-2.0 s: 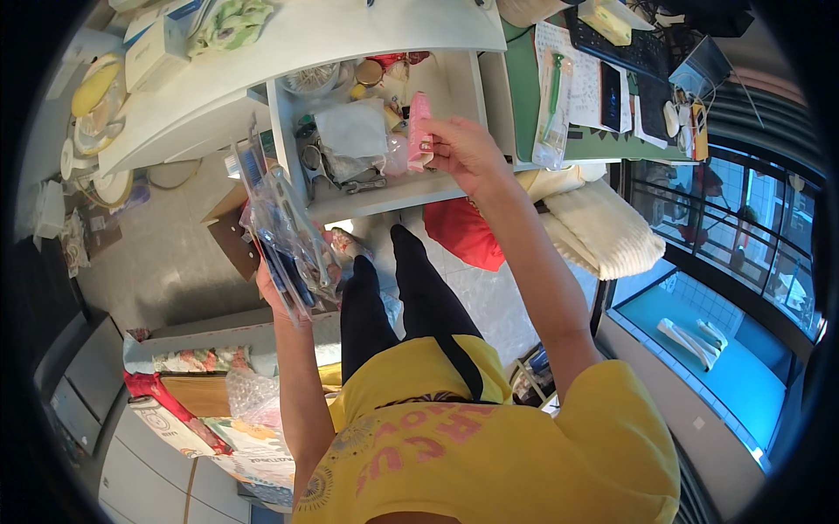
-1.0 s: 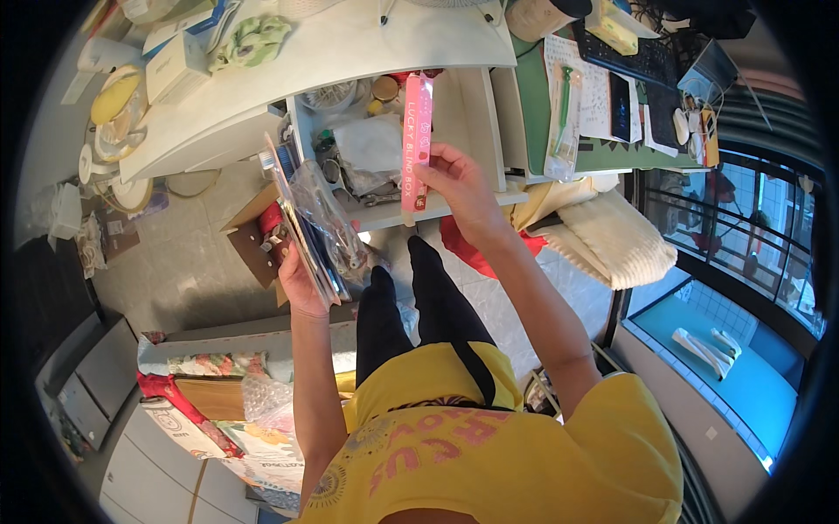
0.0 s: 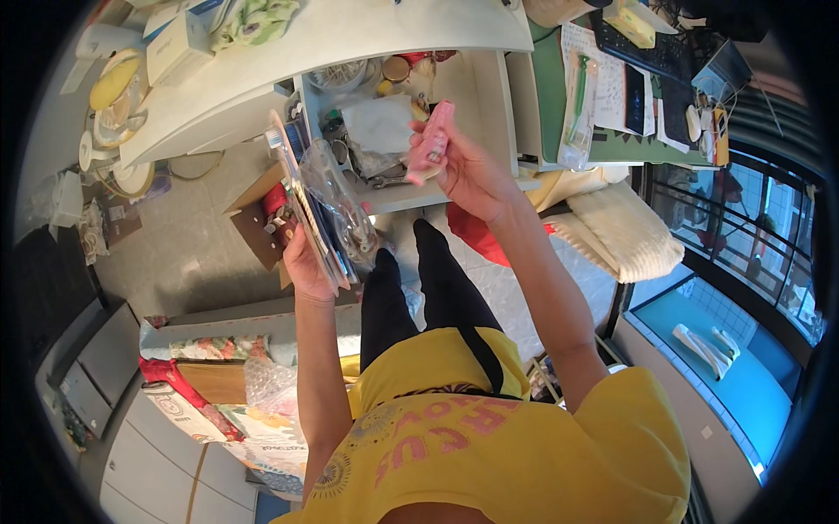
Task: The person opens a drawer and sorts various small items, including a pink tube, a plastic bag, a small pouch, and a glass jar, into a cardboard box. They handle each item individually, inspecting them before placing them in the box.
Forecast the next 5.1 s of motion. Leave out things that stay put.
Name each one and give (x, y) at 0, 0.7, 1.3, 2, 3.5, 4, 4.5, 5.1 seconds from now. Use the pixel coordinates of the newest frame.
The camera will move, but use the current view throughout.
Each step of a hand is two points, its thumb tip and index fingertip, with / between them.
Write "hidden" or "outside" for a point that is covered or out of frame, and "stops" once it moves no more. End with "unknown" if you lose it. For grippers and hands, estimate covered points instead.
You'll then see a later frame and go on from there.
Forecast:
long pink blind box: (430, 141) (442, 139) (457, 154) (534, 169) (232, 179) (111, 296) (87, 311) (66, 333)
bundle of flat plastic stationery packs: (324, 203) (323, 209) (332, 204) (410, 142) (458, 114) stops
left hand: (291, 224)/(324, 191) (291, 227)/(327, 197) (299, 225)/(330, 193) (399, 148)/(411, 144) (129, 148)/(143, 122) (71, 204)/(105, 217) (46, 263)/(80, 227) unknown
right hand: (449, 118)/(418, 124) (458, 105)/(447, 115) (470, 130)/(445, 131) (544, 158)/(530, 154) (333, 260)/(302, 205) (161, 409)/(138, 416) (127, 426)/(101, 438) (126, 410)/(123, 405)

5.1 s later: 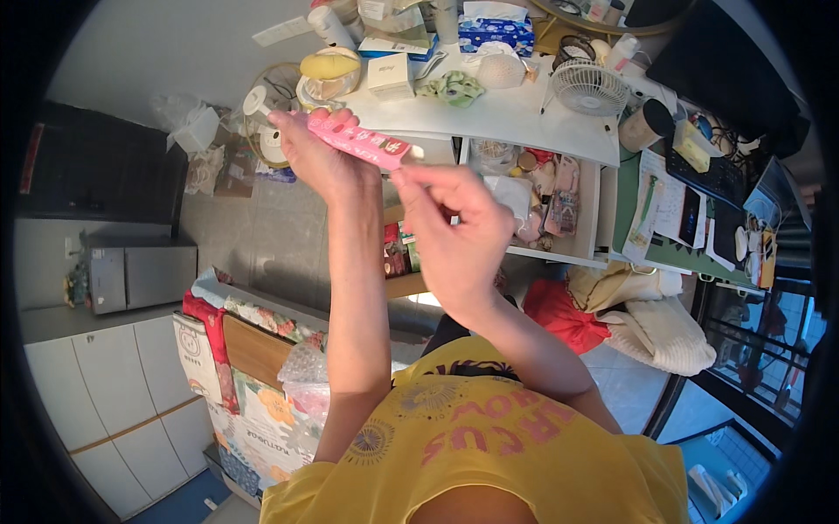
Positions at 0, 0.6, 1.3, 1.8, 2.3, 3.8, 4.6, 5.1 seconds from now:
long pink blind box: (351, 139) (320, 120) (282, 129) (358, 185) (335, 190) (393, 158) (392, 177) (390, 192)
pink and white patterned pen: hidden hidden (404, 161) (431, 148) (420, 174) (437, 225) hidden hidden
left hand: (268, 114)/(300, 119) (241, 75)/(236, 84) (196, 119)/(229, 119) (371, 82)/(409, 80) (372, 98)/(401, 103) (350, 121)/(369, 117) (358, 139)/(375, 129) (348, 133)/(368, 127)
right hand: (400, 179)/(404, 175) (426, 150)/(405, 166) (463, 169)/(429, 175) (469, 180)/(435, 185) (446, 185)/(414, 199) (471, 275)/(470, 258) (414, 235)/(419, 202) (403, 238)/(398, 209)

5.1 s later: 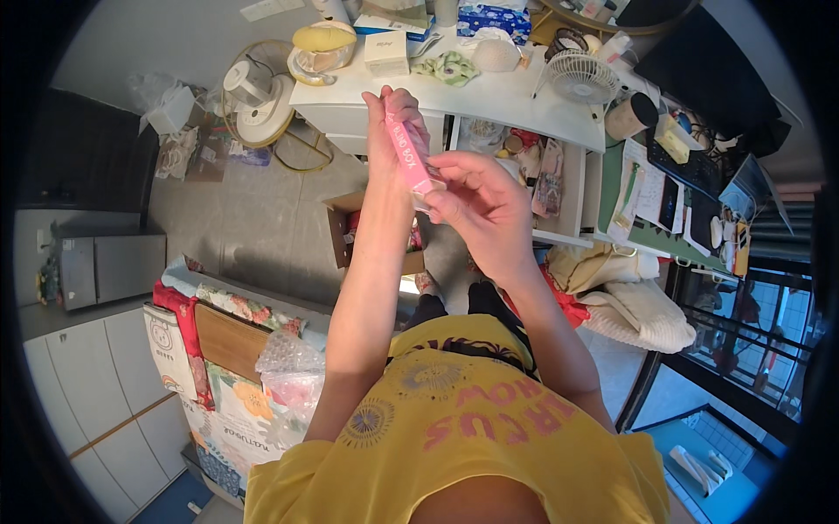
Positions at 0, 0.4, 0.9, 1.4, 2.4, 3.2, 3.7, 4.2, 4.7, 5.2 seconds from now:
long pink blind box: (409, 151) (402, 142) (409, 139) (403, 144) (410, 146) (400, 131) (392, 132) (393, 133) (389, 142) (371, 120)
left hand: (359, 94)/(383, 89) (351, 92)/(372, 90) (349, 97)/(368, 92) (356, 96)/(371, 91) (346, 96)/(370, 91) (363, 78)/(392, 64) (354, 72)/(370, 57) (362, 73)/(379, 53) (345, 110)/(365, 92) (315, 94)/(350, 98)
right hand: (433, 192)/(429, 162) (432, 187)/(424, 163) (420, 199)/(437, 151) (430, 193)/(431, 167) (460, 202)/(462, 181) (446, 214)/(434, 189) (445, 211)/(444, 191) (425, 210)/(431, 192) (412, 198)/(423, 171) (429, 166)/(444, 143)

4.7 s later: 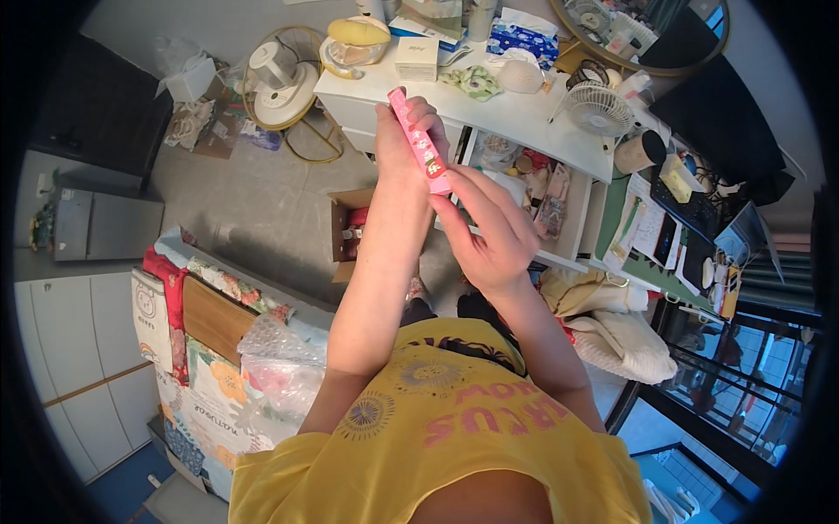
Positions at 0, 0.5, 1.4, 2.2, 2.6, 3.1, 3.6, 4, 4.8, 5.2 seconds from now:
long pink blind box: (419, 140) (409, 116) (403, 115) (405, 122) (434, 135) (451, 229) (422, 266) (475, 241) (516, 212) (547, 217)
left hand: (376, 104)/(401, 90) (356, 83)/(391, 92) (362, 79)/(389, 101) (367, 87)/(399, 105) (427, 99)/(438, 129) (460, 199)/(479, 232) (439, 222)/(460, 233) (485, 229)/(489, 233) (528, 201)/(527, 205) (551, 216)/(546, 220)
right hand: (438, 194)/(455, 169) (455, 168)/(474, 149) (454, 168)/(470, 151) (455, 177)/(455, 157) (444, 204)/(453, 191) (515, 168)/(491, 155) (459, 226)/(457, 211) (537, 214)/(562, 219) (553, 220)/(558, 220) (552, 223)/(558, 225)

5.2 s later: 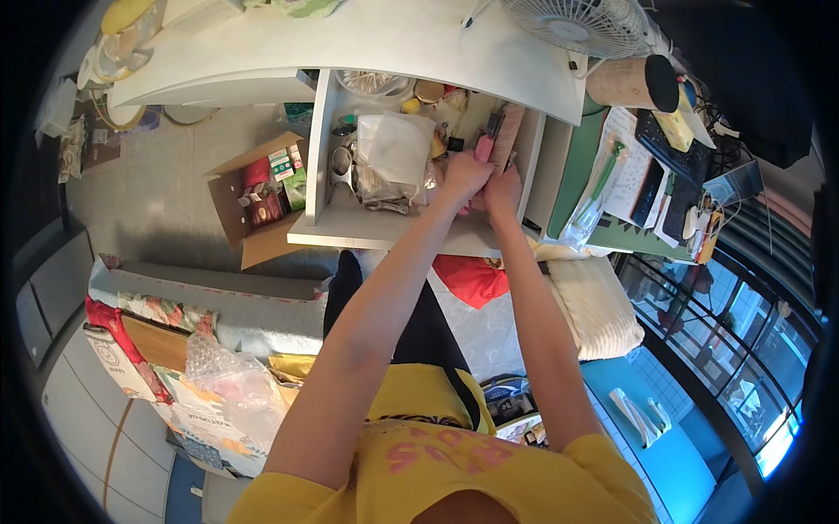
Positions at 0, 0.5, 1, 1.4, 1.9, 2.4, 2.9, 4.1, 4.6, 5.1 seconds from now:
long pink blind box: (478, 160) (464, 173) (242, 289) (245, 237) (294, 184) (300, 183) (287, 187) hidden hidden hidden
bundle of flat plastic stationery packs: (501, 144) (493, 151) (439, 260) (258, 238) (298, 169) stops
clear zip bag of white masks: (393, 155) (393, 155) (393, 155) (393, 155) hidden hidden hidden (363, 129) (322, 157) (305, 175)
left hand: (483, 160)/(477, 163) (480, 162)/(476, 166) (249, 270)/(257, 258) (246, 228)/(253, 229) (293, 191)/(293, 183) (307, 192)/(303, 189) (286, 226)/(284, 217) (349, 144)/(352, 133) (300, 165)/(303, 162) (288, 189)/(290, 176)
right hand: (487, 166)/(496, 165) (478, 173)/(492, 170) (454, 295)/(467, 266) (272, 257)/(280, 247) (305, 190)/(313, 177) (306, 202)/(311, 181) (286, 280)/(282, 269) (466, 183)/(476, 182) (424, 150)/(437, 132) (399, 149)/(428, 127)

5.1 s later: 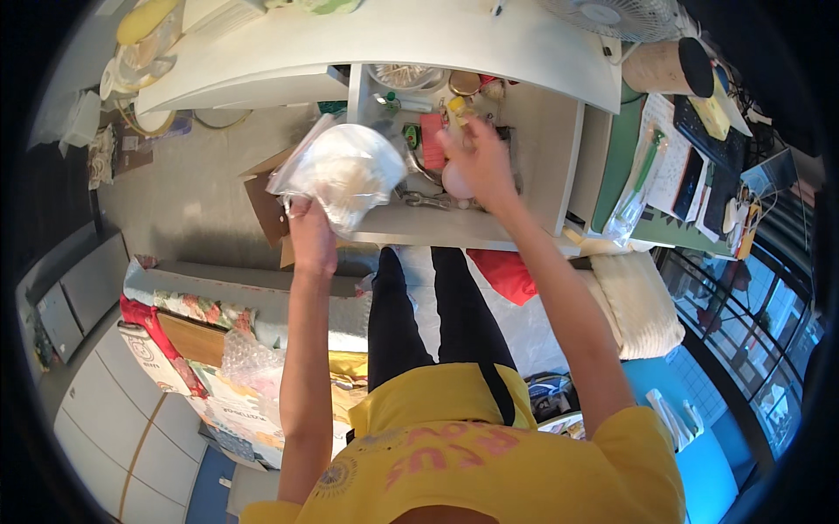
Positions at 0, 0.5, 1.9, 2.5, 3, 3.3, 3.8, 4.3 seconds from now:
clear zip bag of white masks: (341, 173) (390, 177) (355, 251) (328, 264) (308, 291) (273, 261) (326, 196) (343, 188)
left hand: (324, 187)/(325, 174) (360, 186)/(366, 174) (366, 325)/(338, 270) (310, 283)/(305, 282) (294, 303)/(303, 287) (265, 272)/(265, 263) (322, 200)/(307, 188) (333, 190)/(328, 181)
right hand: (436, 143)/(464, 120) (453, 179)/(467, 143) (389, 266)/(384, 237) (358, 282)/(356, 252) (317, 315)/(316, 280) (361, 308)/(371, 278) (446, 315)/(453, 293) (437, 320)/(446, 299)

